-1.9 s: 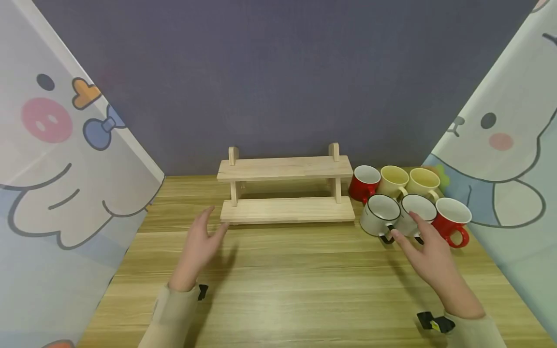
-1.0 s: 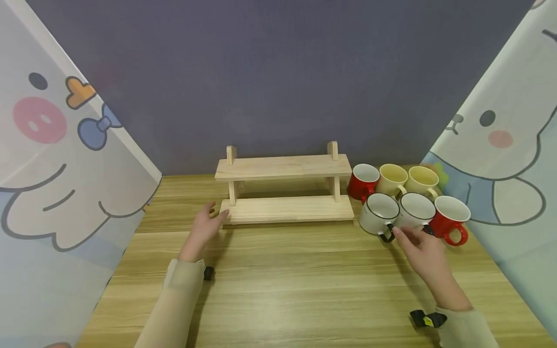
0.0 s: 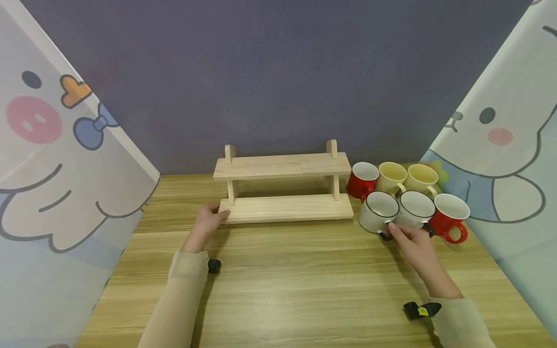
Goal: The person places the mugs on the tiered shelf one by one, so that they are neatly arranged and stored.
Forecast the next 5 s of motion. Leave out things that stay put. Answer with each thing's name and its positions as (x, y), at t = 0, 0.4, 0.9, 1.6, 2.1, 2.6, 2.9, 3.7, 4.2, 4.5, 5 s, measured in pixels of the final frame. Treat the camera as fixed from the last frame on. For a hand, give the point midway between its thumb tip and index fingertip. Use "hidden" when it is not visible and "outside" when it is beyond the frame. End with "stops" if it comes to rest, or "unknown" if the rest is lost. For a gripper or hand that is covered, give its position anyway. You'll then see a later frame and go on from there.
white mug with black rim and handle: (378, 212) (377, 212) (378, 213) (369, 191) (342, 169) (322, 152) (315, 148) stops
right hand: (392, 231) (390, 229) (390, 230) (379, 211) (349, 185) (322, 162) (313, 157) (321, 157) (350, 170) (374, 180) (411, 198)

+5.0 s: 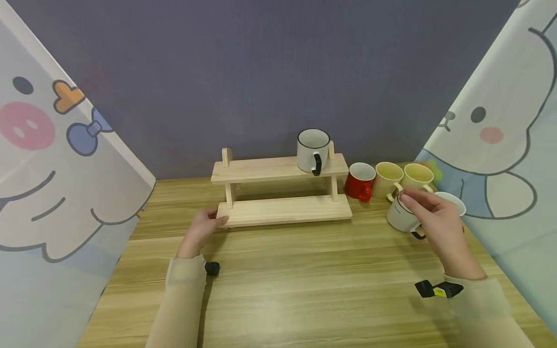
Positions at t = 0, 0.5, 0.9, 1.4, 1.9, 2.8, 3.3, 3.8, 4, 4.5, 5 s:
white mug with black rim and handle: (404, 213) (404, 213) (404, 213) (409, 211) (409, 211) (401, 212) (371, 210) (340, 209) (326, 210) (294, 193) (277, 167)
right hand: (409, 196) (434, 213) (439, 223) (429, 226) (426, 227) (417, 230) (391, 229) (358, 228) (343, 227) (306, 210) (283, 181)

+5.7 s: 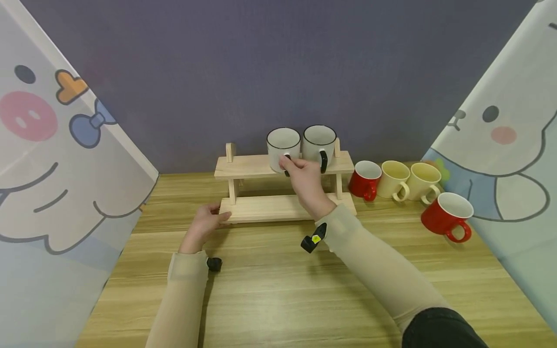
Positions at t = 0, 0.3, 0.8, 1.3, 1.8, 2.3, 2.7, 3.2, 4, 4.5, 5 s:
right hand: (279, 159) (276, 158) (277, 159) (288, 167) (306, 177) (333, 186) (360, 187) (401, 191) (471, 207) (476, 226) (466, 232)

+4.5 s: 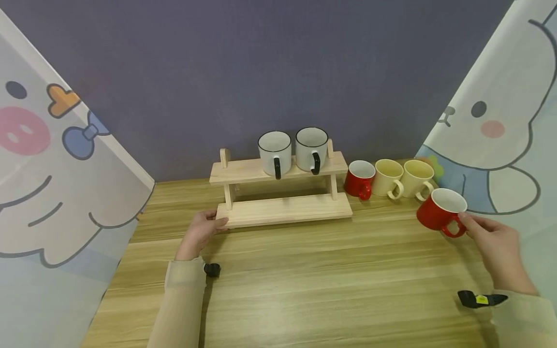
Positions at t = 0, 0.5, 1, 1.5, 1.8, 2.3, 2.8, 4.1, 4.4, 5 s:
red mug with white interior: (441, 210) (442, 210) (441, 209) (439, 211) (435, 209) (413, 205) (377, 207) (282, 213) (261, 207) (235, 173)
right hand: (469, 221) (460, 227) (459, 224) (457, 227) (453, 227) (433, 225) (398, 225) (296, 230) (272, 224) (231, 188)

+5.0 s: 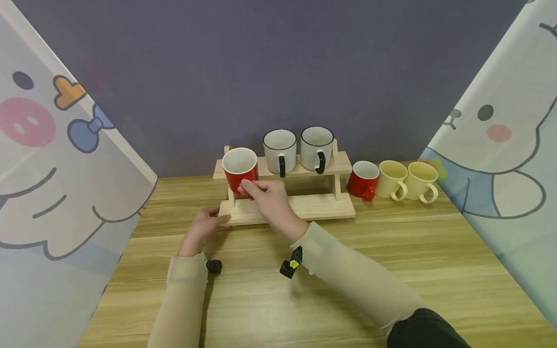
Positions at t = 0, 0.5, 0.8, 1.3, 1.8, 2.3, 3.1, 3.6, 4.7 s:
red mug with white interior: (240, 170) (242, 154) stops
right hand: (236, 185) (233, 166) (231, 163) (230, 160) (229, 161) (233, 160) (244, 175) (271, 189) (380, 177)

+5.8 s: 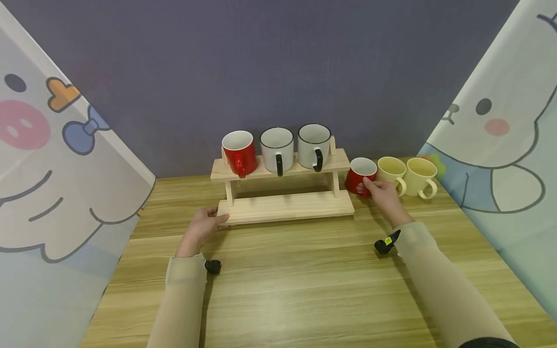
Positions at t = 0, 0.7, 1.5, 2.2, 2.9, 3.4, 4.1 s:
red mug with white interior: (361, 175) (363, 174) (369, 179) (344, 191) (320, 195) stops
right hand: (366, 181) (369, 181) (374, 191) (349, 207) (323, 208) (319, 207) (342, 199)

